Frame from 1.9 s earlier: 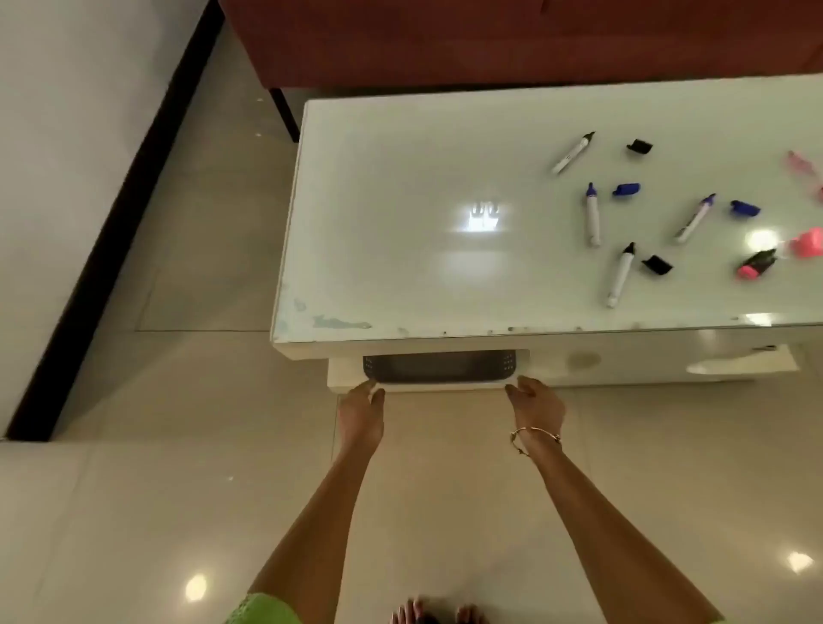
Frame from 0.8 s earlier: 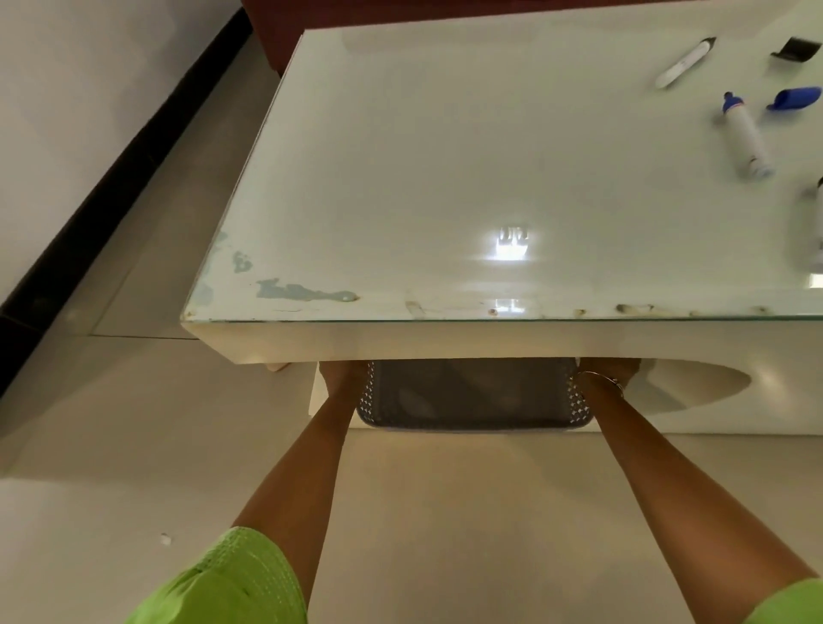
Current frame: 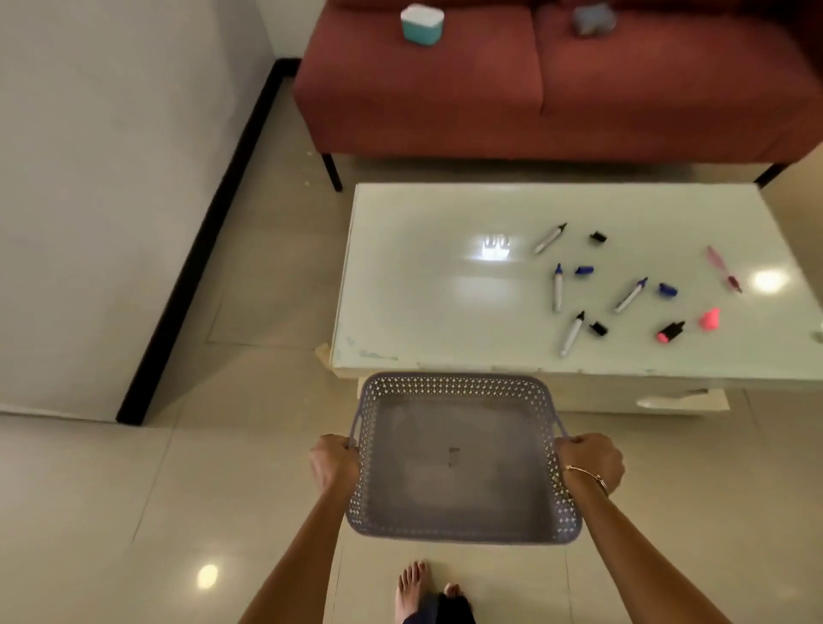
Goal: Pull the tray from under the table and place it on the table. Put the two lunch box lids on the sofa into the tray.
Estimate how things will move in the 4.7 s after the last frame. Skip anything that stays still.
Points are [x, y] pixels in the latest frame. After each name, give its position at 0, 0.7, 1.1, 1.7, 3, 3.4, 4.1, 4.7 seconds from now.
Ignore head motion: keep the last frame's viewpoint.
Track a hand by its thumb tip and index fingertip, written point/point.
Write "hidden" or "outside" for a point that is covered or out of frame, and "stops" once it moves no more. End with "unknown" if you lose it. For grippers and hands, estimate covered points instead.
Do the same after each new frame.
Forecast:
gray perforated tray: [463, 457] [443, 303] [445, 299] [444, 317] stops
teal lunch box with white lid: [422, 23] [422, 23] [422, 23] [422, 23] [422, 23] [422, 23] [424, 16] [488, 112]
left hand: [352, 453]/[365, 457] [358, 293]/[366, 287] [360, 285]/[368, 287] [364, 257]/[340, 217] outside outside [394, 3]/outside [461, 81]/[495, 63]
right hand: [556, 447]/[559, 449] [527, 291]/[524, 290] [526, 282]/[524, 283] [406, 246]/[431, 217] [328, 8]/outside [381, 9]/outside [413, 30]/[441, 6] [462, 94]/[496, 115]

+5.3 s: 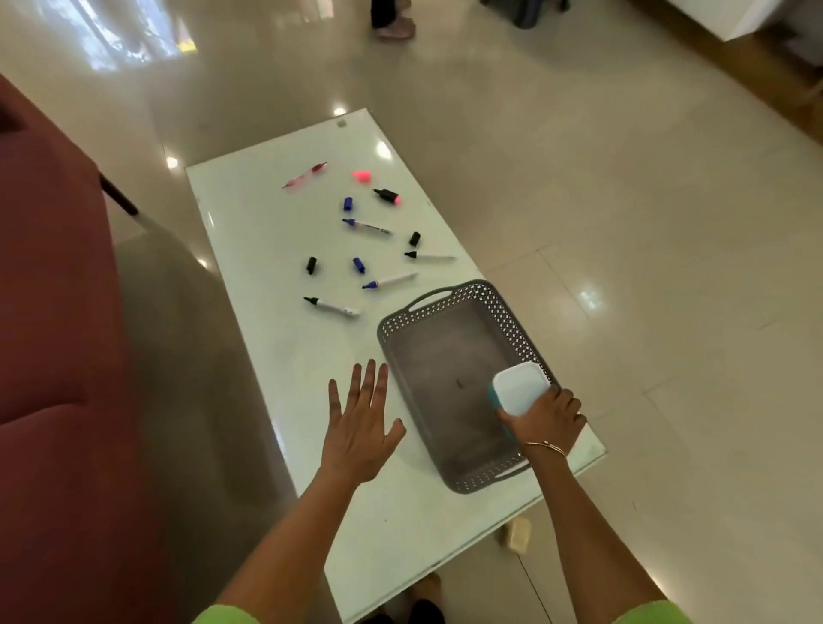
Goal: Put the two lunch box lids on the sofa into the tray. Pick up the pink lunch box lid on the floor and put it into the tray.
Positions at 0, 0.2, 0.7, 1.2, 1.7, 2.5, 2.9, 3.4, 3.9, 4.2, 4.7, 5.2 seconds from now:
teal lunch box with white lid: [521, 390] [525, 392] [531, 405] stops
blue-gray square lunch box: outside outside outside outside outside [32, 269] [373, 340] [462, 421] [465, 432] [471, 440] stops
left hand: [399, 415]/[379, 364] [402, 407]/[385, 360] [317, 374]/[287, 332] outside outside outside [265, 317]/[261, 262] [386, 369]/[399, 325] [413, 388]/[428, 345] [432, 425]/[449, 377] [543, 554]/[561, 492] [589, 622]/[602, 570]
right hand: [495, 415]/[549, 404] [497, 420]/[553, 404] [352, 373]/[376, 326] outside/[19, 276] outside outside/[30, 223] [327, 367]/[398, 305] [427, 432]/[493, 399] [452, 423]/[493, 408] [462, 417]/[515, 413] [561, 567]/[604, 548] outside/[618, 607]

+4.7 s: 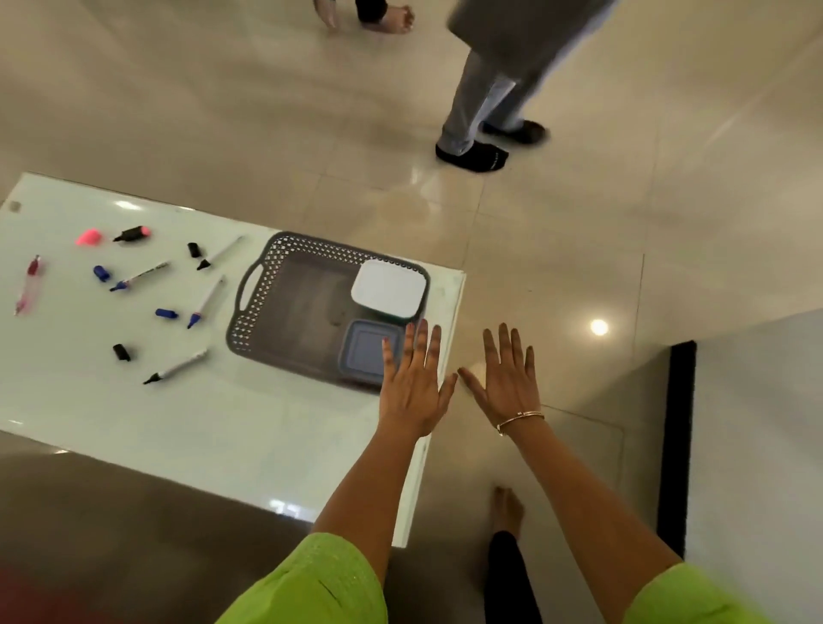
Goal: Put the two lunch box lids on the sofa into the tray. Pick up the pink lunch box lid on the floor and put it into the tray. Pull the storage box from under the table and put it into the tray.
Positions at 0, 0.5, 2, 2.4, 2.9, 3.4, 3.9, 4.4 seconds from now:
small pink lunch box: [476, 374] [476, 374] [464, 265] [333, 267] [341, 285] stops
left hand: [454, 368]/[432, 322] [527, 377]/[511, 341] [437, 290]/[411, 254] [322, 292]/[286, 275] [302, 302]/[263, 295] [305, 259]/[257, 253] [275, 153]/[225, 162] [147, 131]/[100, 150]
right hand: [466, 364]/[490, 327] [530, 391]/[543, 352] [461, 271]/[464, 242] [334, 266]/[321, 257] [339, 282]/[341, 279] [316, 264]/[283, 240] [282, 139]/[241, 130] [159, 120]/[106, 119]

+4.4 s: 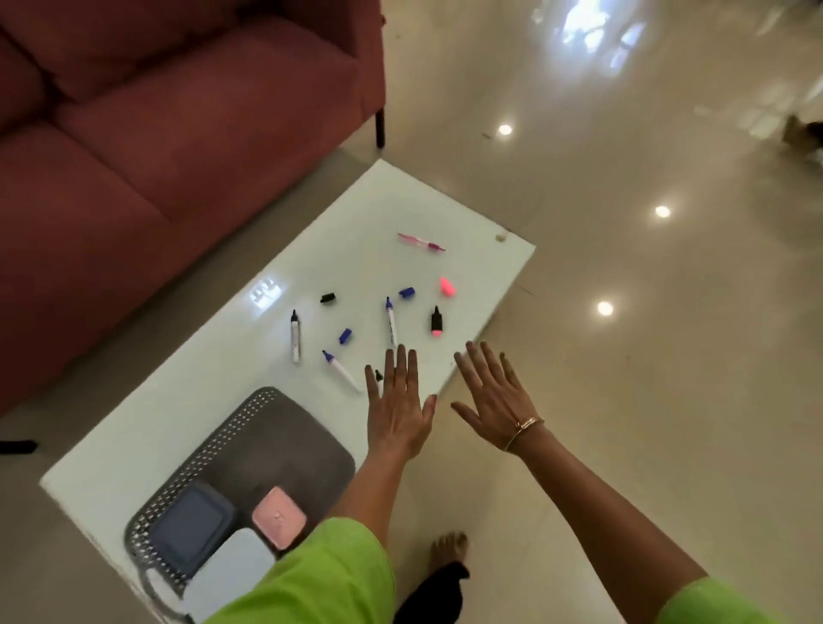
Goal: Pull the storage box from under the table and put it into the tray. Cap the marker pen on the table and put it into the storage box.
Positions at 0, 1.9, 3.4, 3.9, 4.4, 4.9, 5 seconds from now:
pink compartment storage box: hidden [481, 319] [254, 446] stops
left hand: [432, 389]/[407, 347] [473, 332]/[480, 333] [227, 479]/[231, 485] [225, 481]/[231, 488] [318, 368]/[300, 365] [352, 363]/[337, 371] [350, 365]/[339, 371]
right hand: [452, 400]/[462, 351] [499, 312]/[498, 315] [277, 416]/[286, 420] [275, 420]/[287, 420] [351, 345]/[354, 337] [350, 342]/[340, 330] [347, 339]/[342, 334]

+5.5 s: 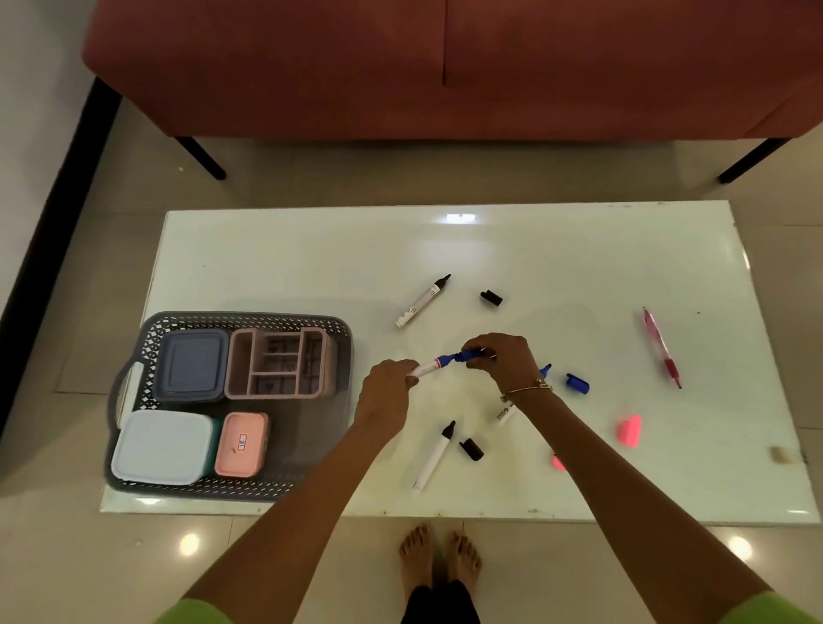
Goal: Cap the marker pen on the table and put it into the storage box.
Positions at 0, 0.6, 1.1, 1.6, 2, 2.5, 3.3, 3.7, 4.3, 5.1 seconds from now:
white marker with blue tip: [424, 369] [427, 365] [372, 339] [312, 340] stops
blue marker cap: [468, 354] [458, 356] [402, 323] [307, 322] stops
white marker with black tip: [423, 300] [423, 300] [423, 300] [423, 300] [430, 292] [439, 306] [446, 317] [440, 326] [320, 342] [315, 363]
black marker cap: [491, 297] [491, 297] [491, 297] [491, 297] [491, 297] [488, 298] [480, 313] [474, 312] [328, 322] [318, 338]
left hand: [409, 372]/[414, 369] [413, 368]/[419, 362] [356, 370]/[357, 322] [326, 372]/[325, 354] [424, 308]/[416, 294] [420, 308]/[422, 306] [430, 318]/[437, 315] [431, 334]/[430, 331] [400, 413]/[401, 380] [436, 461]/[423, 449]
right hand: [471, 364]/[465, 353] [462, 358]/[455, 349] [397, 326]/[398, 315] [336, 327]/[323, 302] [486, 305]/[504, 297] [487, 304]/[486, 297] [483, 316]/[479, 310] [476, 314]/[471, 309] [315, 325]/[306, 319] [478, 453]/[494, 439]

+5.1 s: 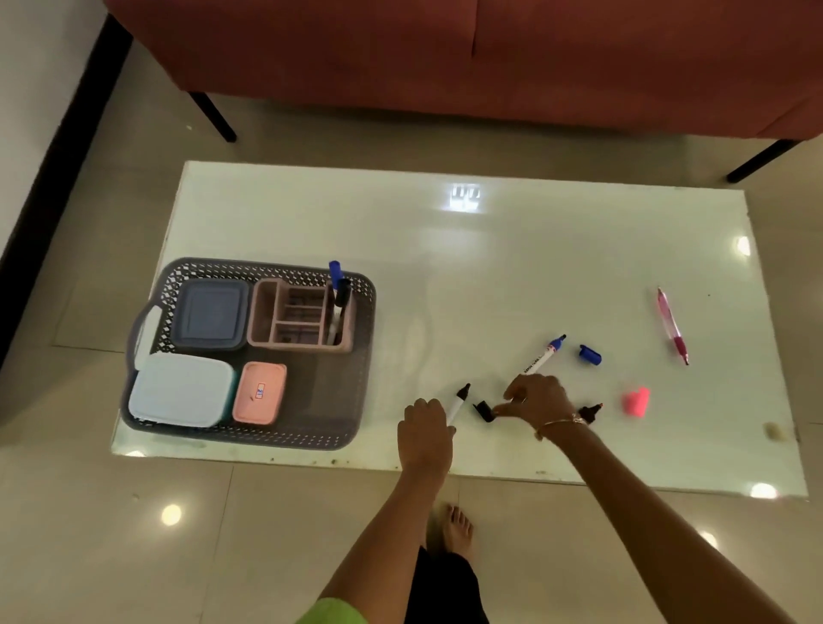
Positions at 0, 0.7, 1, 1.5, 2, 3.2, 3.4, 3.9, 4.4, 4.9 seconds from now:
white marker with black tip: [454, 409] [450, 389] [456, 372] [399, 283] [337, 321] [342, 334] [342, 334] [342, 334] hidden hidden
black marker cap: [484, 410] [494, 376] [490, 363] [433, 263] [334, 331] [333, 336] [333, 336] [333, 336] [333, 336] hidden
white marker with blue tip: [541, 359] [541, 359] [541, 359] [541, 359] [541, 359] [565, 339] [554, 335] [480, 332] [269, 264] [258, 305]
blue marker cap: [589, 354] [589, 354] [589, 354] [589, 354] [589, 354] [585, 343] [568, 334] [495, 327] [298, 246] [257, 294]
left hand: [452, 419]/[439, 408] [438, 392]/[438, 391] [442, 374]/[443, 378] [433, 397]/[425, 367] [425, 395]/[423, 391] [548, 347]/[543, 348] [540, 339]/[539, 341] [475, 341]/[470, 340] [261, 357]/[246, 326] [287, 366]/[280, 335]
right hand: [493, 413]/[508, 401] [495, 386]/[492, 370] [497, 364]/[488, 358] [425, 268]/[423, 257] [344, 319]/[340, 304] [584, 349]/[581, 335] [570, 340]/[562, 326] [495, 325]/[488, 322] [284, 253]/[290, 243] [296, 287]/[286, 266]

